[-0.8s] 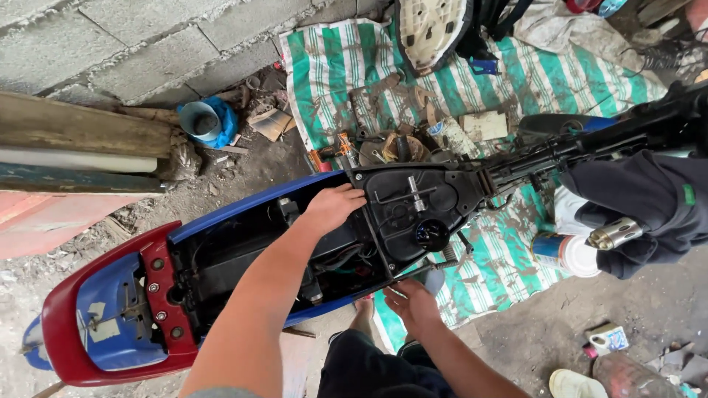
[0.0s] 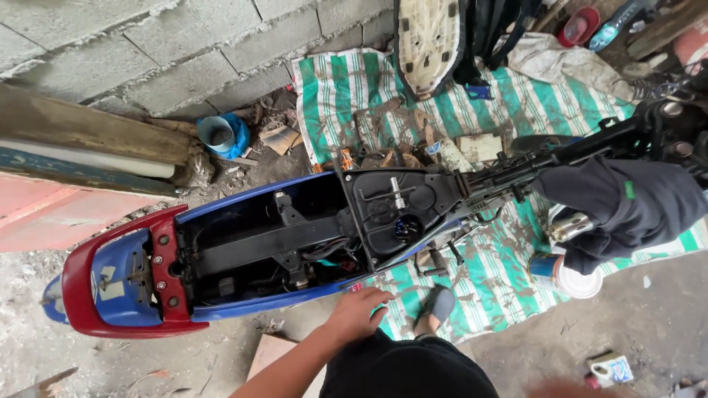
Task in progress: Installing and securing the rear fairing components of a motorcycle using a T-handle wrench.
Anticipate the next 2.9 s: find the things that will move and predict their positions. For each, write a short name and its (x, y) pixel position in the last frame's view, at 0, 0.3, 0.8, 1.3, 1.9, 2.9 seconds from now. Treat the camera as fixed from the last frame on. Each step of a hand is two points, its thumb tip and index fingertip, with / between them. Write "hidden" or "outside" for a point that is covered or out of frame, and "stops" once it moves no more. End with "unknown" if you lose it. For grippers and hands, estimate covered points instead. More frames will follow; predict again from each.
thin L-shaped metal wrench: (377, 197) (377, 197) (377, 197) (387, 191) (384, 196) (395, 198)
left hand: (384, 310)/(392, 298) (436, 310)/(441, 296) (395, 258)/(392, 248) (392, 191)/(384, 196) (386, 203)/(386, 212) (494, 223)/(503, 233)

